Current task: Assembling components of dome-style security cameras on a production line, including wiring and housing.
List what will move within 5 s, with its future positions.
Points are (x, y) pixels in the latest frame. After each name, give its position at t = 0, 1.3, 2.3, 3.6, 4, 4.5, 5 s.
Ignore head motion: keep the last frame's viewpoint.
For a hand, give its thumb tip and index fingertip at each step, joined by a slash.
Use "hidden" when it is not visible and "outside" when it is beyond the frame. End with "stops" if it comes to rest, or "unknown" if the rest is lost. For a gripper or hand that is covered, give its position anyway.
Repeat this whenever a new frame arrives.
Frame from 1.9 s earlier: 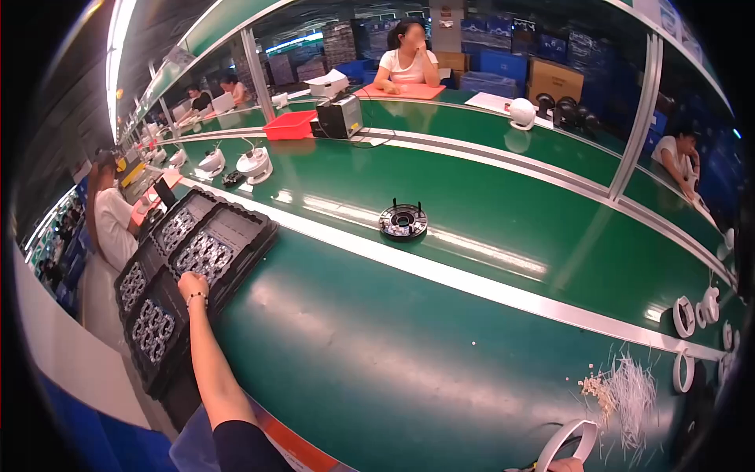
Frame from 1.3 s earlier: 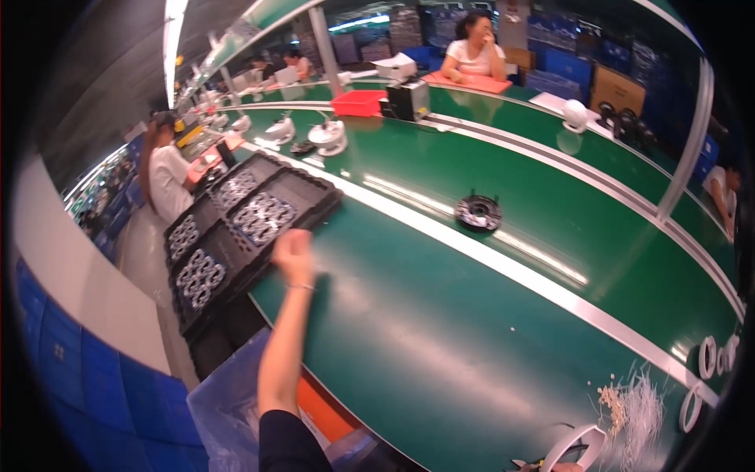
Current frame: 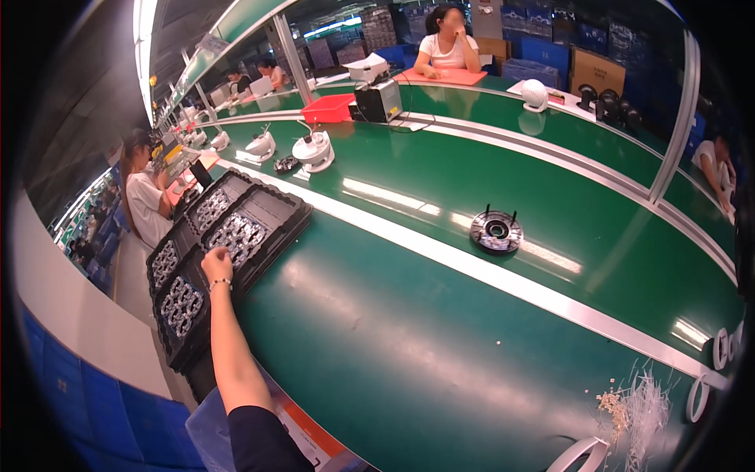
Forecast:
black round camera faceplate with circuit board: (495, 231) (495, 231) (495, 231) (547, 339) (560, 354) (555, 355) (575, 378)
white plastic housing ring: (578, 457) (583, 459) (549, 468) (546, 453) (547, 443) (550, 442) (619, 417)
left hand: (226, 254)/(225, 248) (237, 239)/(237, 243) (610, 271)/(611, 255) (531, 347)/(515, 326) (542, 362)/(531, 335) (538, 362)/(529, 334) (557, 386)/(559, 357)
right hand: outside outside outside outside/(548, 441) outside/(567, 411) outside/(578, 411) (586, 447)/(651, 394)

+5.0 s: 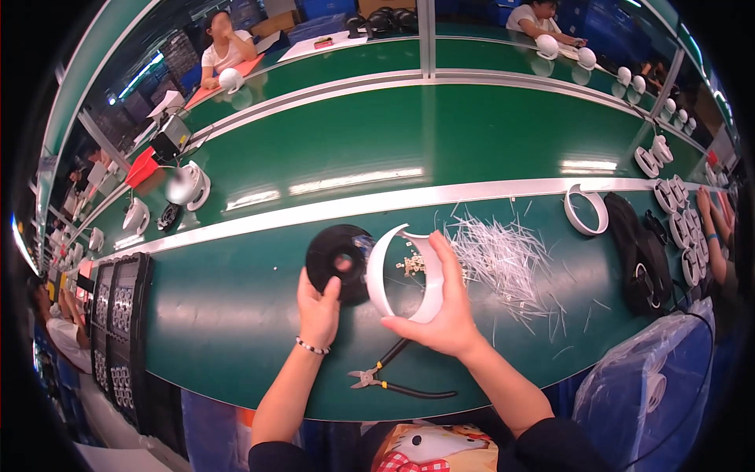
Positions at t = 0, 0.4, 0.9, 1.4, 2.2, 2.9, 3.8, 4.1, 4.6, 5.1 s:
black round camera faceplate with circuit board: (342, 263) (375, 301) (362, 312) (358, 320) (351, 300) (344, 243) (408, 161) stops
white plastic housing ring: (405, 276) (375, 300) (364, 312) (359, 322) (351, 302) (349, 242) (408, 161) stops
white plastic housing ring: (585, 210) (585, 210) (585, 210) (585, 210) (585, 210) (585, 210) (585, 210) (585, 208) (429, 207) (375, 297)
left hand: (339, 279)/(325, 254) (328, 299)/(373, 275) (330, 280)/(368, 273) (314, 276)/(381, 280) (319, 297)/(360, 269) (284, 263)/(332, 259) (307, 260)/(349, 262) (323, 258)/(361, 260) (331, 262)/(364, 258) (363, 282)/(371, 264)
right hand: (389, 321)/(438, 236) (364, 346)/(412, 251) (360, 360)/(398, 262) (372, 368)/(371, 281) (356, 355)/(371, 279) (369, 268)/(359, 254) (460, 172)/(457, 151) (575, 221)/(584, 209) (457, 252)/(455, 250) (392, 340)/(393, 251)

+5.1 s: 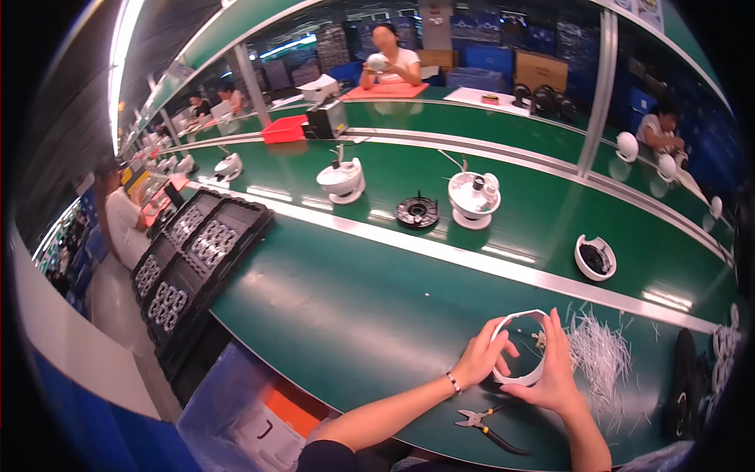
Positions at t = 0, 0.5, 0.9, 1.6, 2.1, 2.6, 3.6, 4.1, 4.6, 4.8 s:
white plastic housing ring: (520, 348) (554, 353) (587, 349) (611, 345) (595, 347) (564, 357) (546, 359) (539, 343) (547, 337) (547, 302)
black round camera faceplate with circuit board: (416, 212) (416, 212) (416, 212) (478, 218) (582, 344) (557, 355) (543, 358) (538, 344) (540, 339) (543, 303)
left hand: (505, 333)/(511, 321) (528, 354)/(527, 335) (497, 234)/(492, 231) (458, 220)/(452, 210) (542, 355)/(561, 335) (519, 327)/(545, 332) (512, 324)/(542, 338) (506, 329)/(530, 323) (501, 309)/(528, 320) (500, 278)/(517, 282)
right hand: (509, 388)/(550, 316) (520, 396)/(573, 327) (544, 394)/(600, 329) (586, 380)/(606, 331) (545, 376)/(603, 332) (516, 397)/(579, 337) (505, 405)/(564, 327) (498, 383)/(552, 317) (535, 370)/(538, 351) (507, 438)/(525, 384)

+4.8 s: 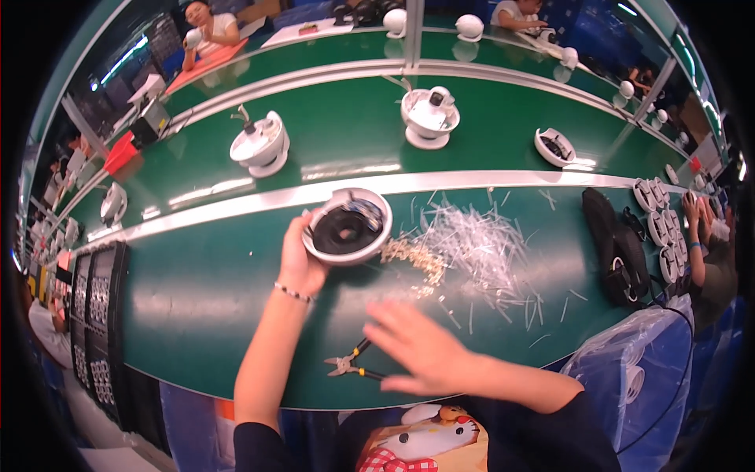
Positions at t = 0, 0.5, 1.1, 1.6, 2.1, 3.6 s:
white plastic housing ring: (347, 227) (353, 147) (385, 96) stops
black round camera faceplate with circuit board: (346, 229) (349, 149) (381, 102) stops
black and yellow cutting pliers: (359, 362) (351, 365) (467, 73) (466, 93) (484, 90) (460, 251)
left hand: (310, 213)/(335, 209) (317, 140)/(320, 143) (422, 110)/(415, 104) (439, 108)/(436, 106) (458, 110)/(457, 108) (327, 262)/(322, 265)
right hand: (394, 381)/(372, 325) (403, 368)/(369, 330) (500, 80)/(490, 59) (490, 91)/(479, 72) (510, 94)/(500, 75) (447, 284)/(442, 261)

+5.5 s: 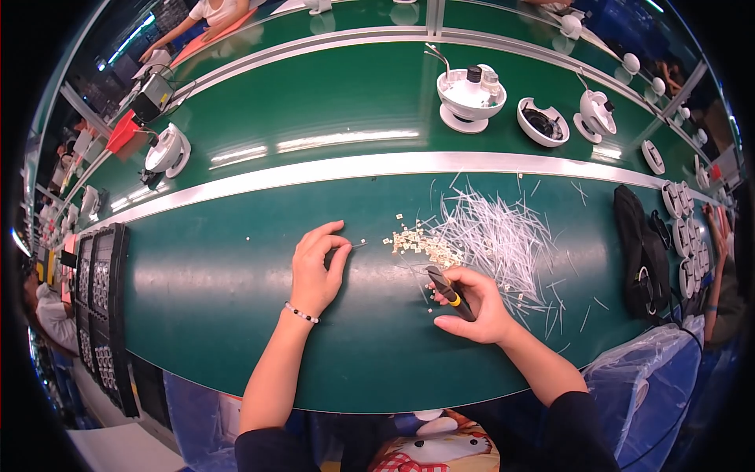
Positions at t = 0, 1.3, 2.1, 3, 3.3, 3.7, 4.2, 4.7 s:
black and yellow cutting pliers: (452, 295) hidden (448, 295) (446, 295) (445, 295) (443, 296) (446, 296) (484, 272)
white cable tie offcut: (356, 245) (361, 254) (365, 258) (367, 259) (370, 263) (367, 263) (369, 251) (369, 252)
left hand: (346, 247)/(343, 246) (353, 258)/(348, 254) (352, 259)/(348, 257) (354, 262)/(349, 258) (352, 264)/(346, 258) (349, 266)/(344, 263) (354, 262)/(348, 260) (360, 265)/(350, 257)

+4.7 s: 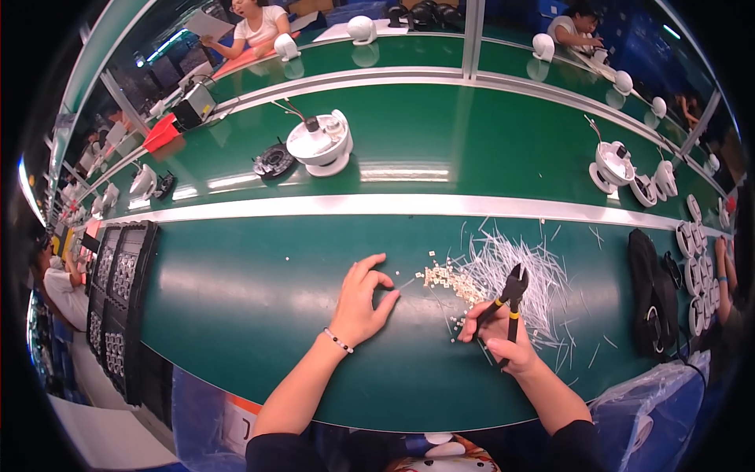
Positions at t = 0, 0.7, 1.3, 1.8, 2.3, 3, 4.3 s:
black and yellow cutting pliers: (507, 307) (523, 283) (518, 293) (507, 286) (514, 286) (524, 282) (509, 307)
white dome camera base with lens and wires: (320, 143) (343, 139) (438, 180) (528, 261) (561, 267) (512, 199) (628, 166)
black round camera faceplate with circuit board: (274, 163) (274, 163) (274, 163) (274, 163) (274, 163) (274, 163) (341, 196)
left hand: (394, 294)/(386, 286) (358, 137)/(355, 140) (392, 212)/(392, 182) (428, 274)/(432, 224) (422, 275)/(431, 219) (420, 225)/(411, 184) (337, 215)/(324, 205)
right hand: (487, 345)/(471, 312) (508, 318)/(488, 288) (530, 326)/(470, 321) (521, 306)/(469, 326) (527, 302)/(482, 330) (536, 301)/(501, 330) (524, 335)/(487, 358)

